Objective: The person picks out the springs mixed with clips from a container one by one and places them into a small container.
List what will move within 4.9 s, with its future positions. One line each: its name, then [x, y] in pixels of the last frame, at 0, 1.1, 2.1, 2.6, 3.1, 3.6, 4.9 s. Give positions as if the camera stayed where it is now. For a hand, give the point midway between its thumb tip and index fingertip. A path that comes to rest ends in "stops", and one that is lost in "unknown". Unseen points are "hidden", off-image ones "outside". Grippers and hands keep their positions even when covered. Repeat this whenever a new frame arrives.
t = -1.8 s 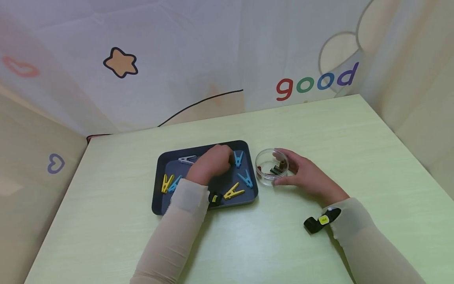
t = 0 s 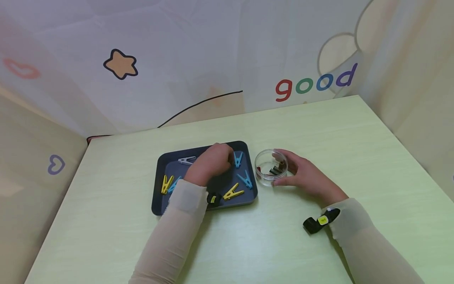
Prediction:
small dark metal spring: hidden hidden hidden [227, 159] [231, 159] [234, 160] [240, 162]
left hand: [233, 161] [230, 157] [230, 156] [231, 156] [234, 157] [237, 158] [244, 161]

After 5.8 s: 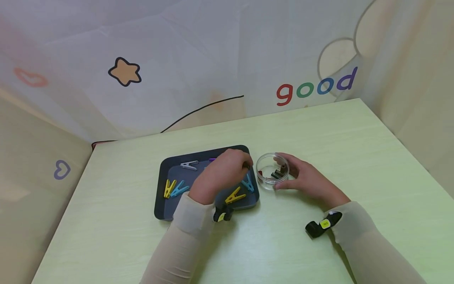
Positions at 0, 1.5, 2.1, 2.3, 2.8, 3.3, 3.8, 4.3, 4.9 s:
small dark metal spring: [248, 167] [255, 167] [259, 166] [261, 167] [264, 166] stops
left hand: [252, 166] [258, 165] [262, 165] [263, 165] [265, 165] [269, 164] stops

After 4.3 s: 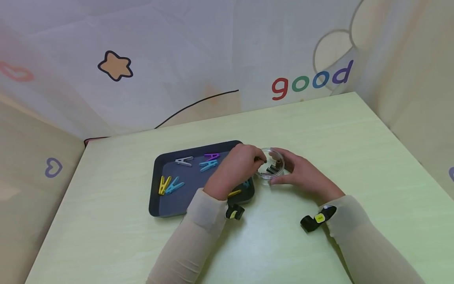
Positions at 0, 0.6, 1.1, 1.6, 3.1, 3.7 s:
left hand: [265, 161] [264, 161] [264, 160] [263, 159] [253, 156] [242, 152]
right hand: [268, 164] [269, 164] [268, 164] [269, 164] [271, 157] [275, 146]

